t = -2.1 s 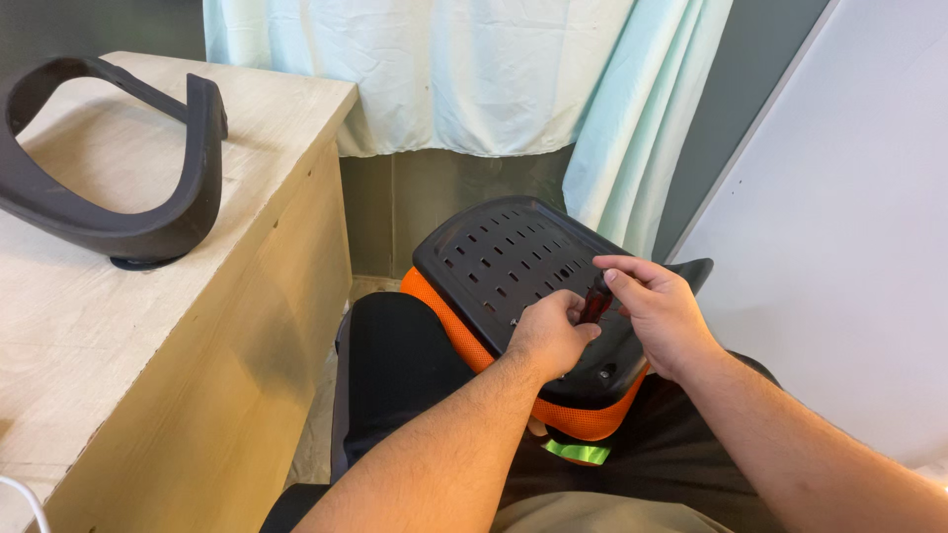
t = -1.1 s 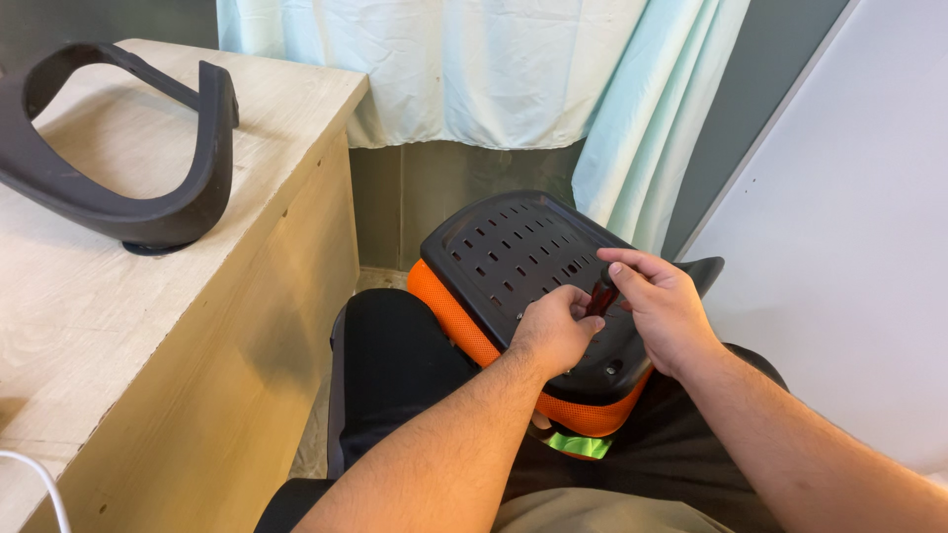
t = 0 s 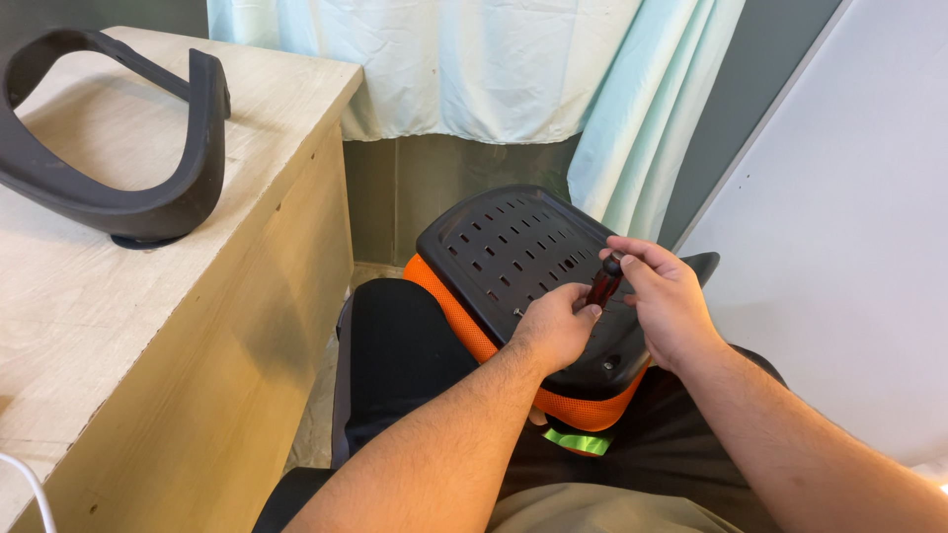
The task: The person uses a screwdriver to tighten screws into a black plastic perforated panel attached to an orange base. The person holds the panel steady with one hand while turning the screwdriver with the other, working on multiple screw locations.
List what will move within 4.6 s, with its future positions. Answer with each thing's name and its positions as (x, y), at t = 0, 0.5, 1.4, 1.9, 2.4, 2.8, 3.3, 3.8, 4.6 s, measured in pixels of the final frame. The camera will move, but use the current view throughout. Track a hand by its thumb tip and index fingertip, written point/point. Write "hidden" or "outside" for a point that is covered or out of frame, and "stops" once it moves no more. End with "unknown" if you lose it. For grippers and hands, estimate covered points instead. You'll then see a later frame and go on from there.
red and black screwdriver: (603, 287) (601, 292) (599, 290) (600, 291) (597, 292) (593, 295) (593, 294) (591, 292) (587, 299)
left hand: (597, 309)/(592, 295) (605, 318)/(590, 306) (602, 315)/(588, 303) (604, 317)/(593, 303) (586, 314)/(585, 308) (593, 333)/(579, 317) (585, 325)/(582, 313) (586, 323)/(578, 311) (562, 365)/(566, 360)
right hand: (629, 257)/(609, 245) (619, 257)/(602, 249) (621, 259)/(601, 247) (625, 260)/(611, 243) (622, 262)/(601, 247) (612, 261)/(595, 246) (613, 259)/(598, 244) (614, 257)/(595, 244) (600, 262)/(592, 252)

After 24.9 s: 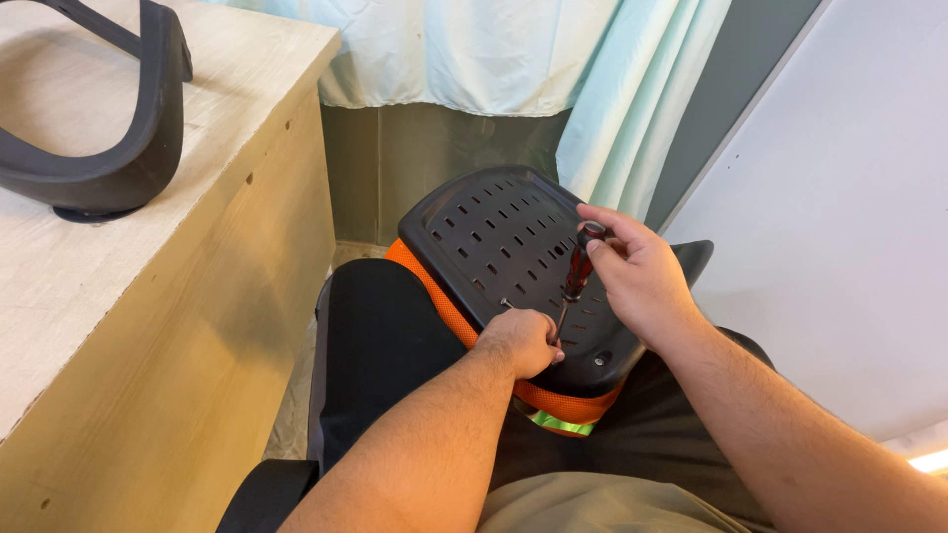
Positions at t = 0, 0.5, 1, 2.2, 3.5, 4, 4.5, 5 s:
red and black screwdriver: (578, 272) (571, 278) (574, 279) (605, 270) (626, 290) stops
small silver screw: hidden hidden hidden (546, 329) (500, 316) stops
left hand: (563, 359)/(552, 355) (560, 361)/(545, 352) (561, 355)/(560, 341) (550, 334)/(540, 326) (581, 344)/(567, 342) (569, 339)/(558, 336) (573, 350)/(567, 344) (591, 378)/(566, 349)
right hand: (589, 244)/(575, 216) (578, 245)/(569, 219) (575, 252)/(570, 232) (618, 257)/(622, 231) (653, 260)/(661, 248) (656, 253)/(664, 236) (640, 251)/(653, 231) (639, 249)/(650, 229)

